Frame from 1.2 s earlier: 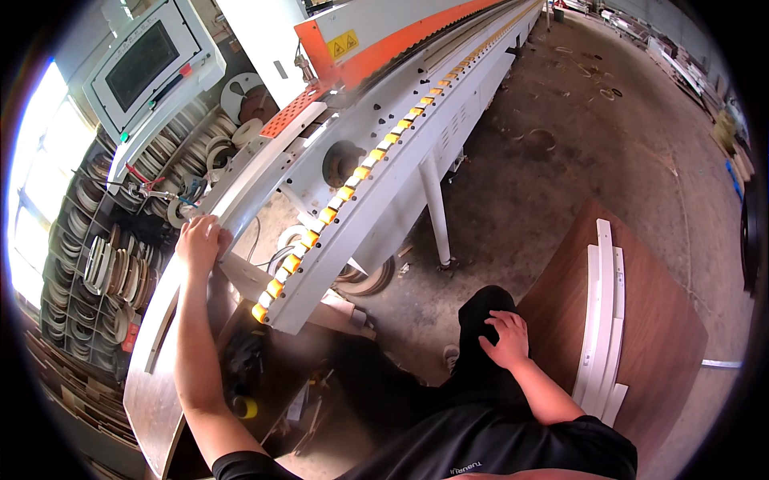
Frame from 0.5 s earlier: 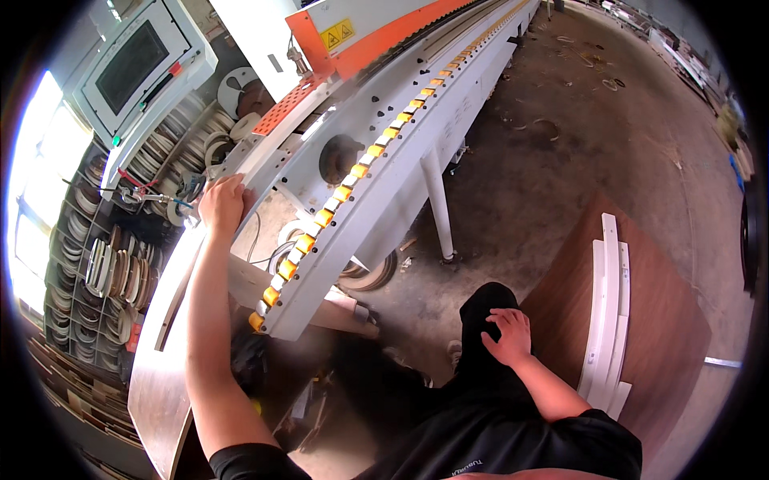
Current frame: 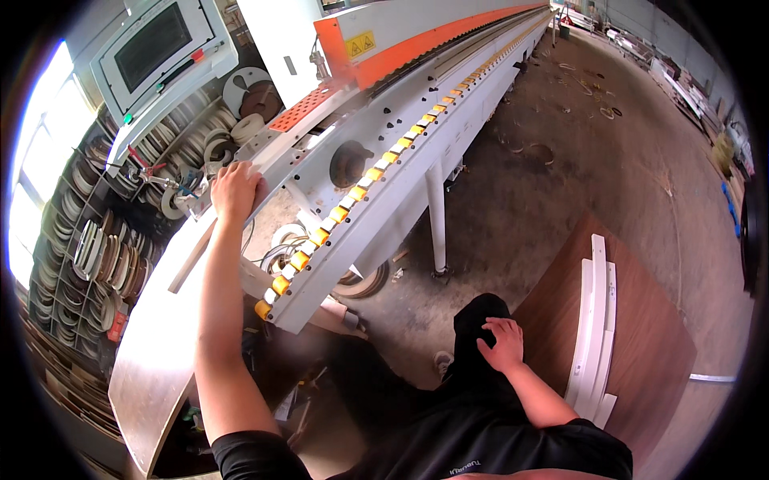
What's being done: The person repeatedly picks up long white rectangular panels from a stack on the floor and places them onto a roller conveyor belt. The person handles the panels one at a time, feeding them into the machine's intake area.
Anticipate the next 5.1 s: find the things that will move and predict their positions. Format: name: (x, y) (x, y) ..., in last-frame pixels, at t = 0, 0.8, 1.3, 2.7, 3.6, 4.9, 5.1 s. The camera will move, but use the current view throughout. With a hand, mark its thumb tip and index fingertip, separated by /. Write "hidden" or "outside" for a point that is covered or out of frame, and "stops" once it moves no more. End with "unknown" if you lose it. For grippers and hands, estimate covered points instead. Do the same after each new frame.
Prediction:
long white panel: (269, 155) (298, 130) (322, 110) hidden hidden hidden hidden
long white panel: (597, 328) (597, 328) (597, 328) (577, 279) (368, 246) (231, 196) (231, 196)
left hand: (255, 176)/(248, 165) (252, 183)/(244, 169) (249, 182)/(241, 170) (256, 172)/(256, 157) (284, 297)/(279, 274) (229, 200)/(227, 198) (230, 200)/(227, 197)
right hand: (482, 342)/(487, 329) (483, 340)/(488, 328) (483, 340)/(488, 327) (586, 365)/(606, 357) (502, 343)/(522, 316) (467, 346)/(477, 315) (465, 334)/(475, 307)

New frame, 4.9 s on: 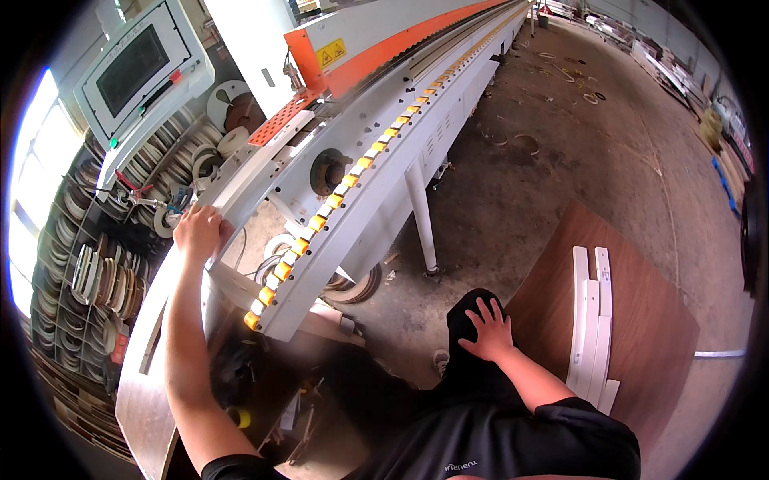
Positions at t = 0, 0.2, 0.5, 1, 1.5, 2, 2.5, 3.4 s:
long white panel: (216, 212) (217, 212) (216, 214) (215, 212) (214, 212) (218, 208) (239, 183) (266, 154)
left hand: (216, 216)/(214, 214) (216, 217)/(214, 214) (216, 218)/(211, 212) (212, 221)/(210, 217) (212, 220)/(209, 216) (215, 216)/(213, 214) (246, 180)/(242, 177) (241, 186)/(235, 180)
right hand: (462, 342)/(470, 311) (459, 331)/(467, 303) (456, 319)/(465, 295) (458, 314)/(465, 296) stops

